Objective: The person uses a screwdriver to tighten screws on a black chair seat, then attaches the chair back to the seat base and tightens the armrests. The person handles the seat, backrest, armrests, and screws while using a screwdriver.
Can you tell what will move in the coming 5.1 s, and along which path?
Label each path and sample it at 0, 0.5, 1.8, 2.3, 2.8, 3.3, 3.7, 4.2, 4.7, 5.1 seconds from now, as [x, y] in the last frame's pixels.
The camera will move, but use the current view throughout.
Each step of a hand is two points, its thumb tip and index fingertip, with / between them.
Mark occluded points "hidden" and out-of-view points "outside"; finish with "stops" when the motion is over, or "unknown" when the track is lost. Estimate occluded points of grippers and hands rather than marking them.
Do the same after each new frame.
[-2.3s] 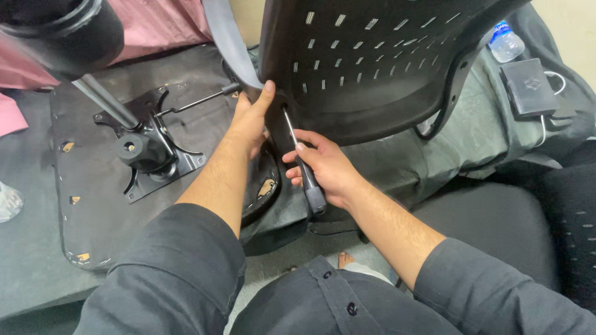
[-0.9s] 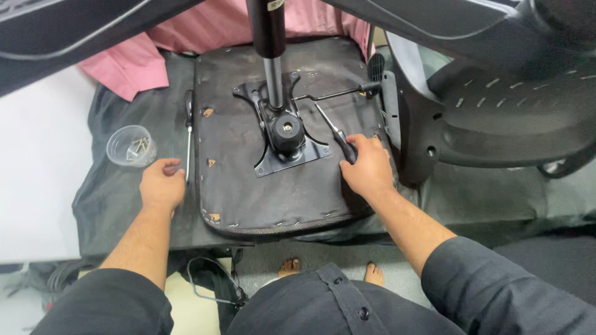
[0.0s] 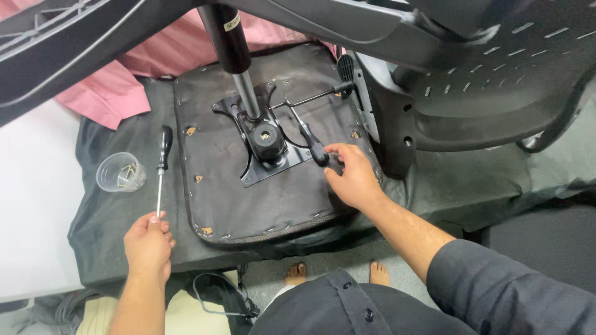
longer black-handled screwdriver: [161, 172] [329, 254] [425, 181] [416, 181] stops
left hand: [158, 217]/[167, 215] [286, 259]/[277, 280] [386, 101]/[361, 95] [388, 103]/[364, 101] [388, 102]/[363, 98] [396, 115]/[368, 103] [395, 114]/[369, 96] [395, 92]/[345, 72] [398, 99]/[390, 78] [399, 99]/[392, 75]
right hand: [327, 172]/[327, 150] [370, 266]/[354, 232] [423, 185]/[405, 183] [413, 184]/[397, 182] [403, 185]/[391, 181] [399, 187]/[396, 178] [411, 187]/[395, 167] [418, 182]/[395, 173] [421, 182]/[395, 176] [418, 182]/[393, 177]

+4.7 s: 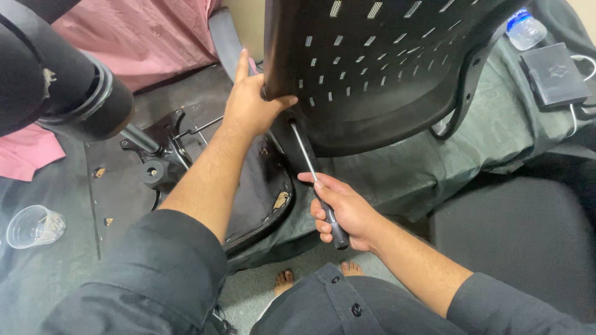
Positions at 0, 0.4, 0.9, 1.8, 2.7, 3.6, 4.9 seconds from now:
longer black-handled screwdriver: [317, 182] [314, 182] [317, 181] [314, 185] [318, 188] [319, 176] [326, 173]
left hand: [291, 103]/[281, 83] [291, 102]/[283, 80] [288, 125]/[282, 81] [289, 129]/[281, 80] [282, 128]/[274, 81] [280, 116]/[263, 68] [285, 118]/[264, 71]
right hand: [317, 182]/[300, 178] [314, 182]/[297, 180] [319, 178]/[298, 178] [314, 174]/[296, 189] [314, 201]/[308, 186] [326, 178]/[308, 176] [320, 185]/[321, 175]

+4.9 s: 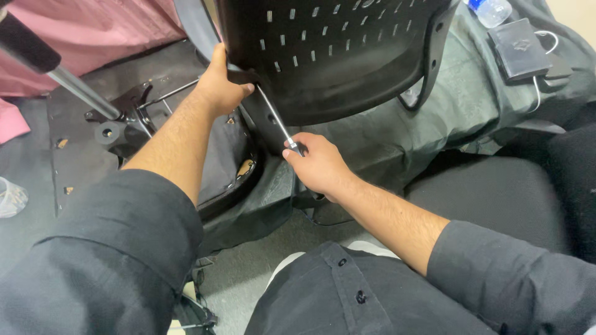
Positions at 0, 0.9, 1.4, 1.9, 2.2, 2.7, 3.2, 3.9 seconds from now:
longer black-handled screwdriver: [292, 143] [294, 149] [290, 149] [284, 143] [285, 144] [281, 147] [273, 146] [279, 144]
left hand: [252, 90]/[229, 41] [267, 93]/[230, 41] [269, 90]/[234, 43] [266, 88]/[230, 41] [263, 88]/[227, 42] [258, 89]/[224, 47] [252, 88]/[222, 48] [243, 89]/[228, 53]
right hand: [286, 154]/[288, 146] [287, 160]/[288, 150] [280, 159]/[282, 153] [281, 148]/[271, 145] [283, 148]/[272, 144] [281, 148]/[268, 145] [269, 147]/[261, 148] [284, 144]/[270, 154]

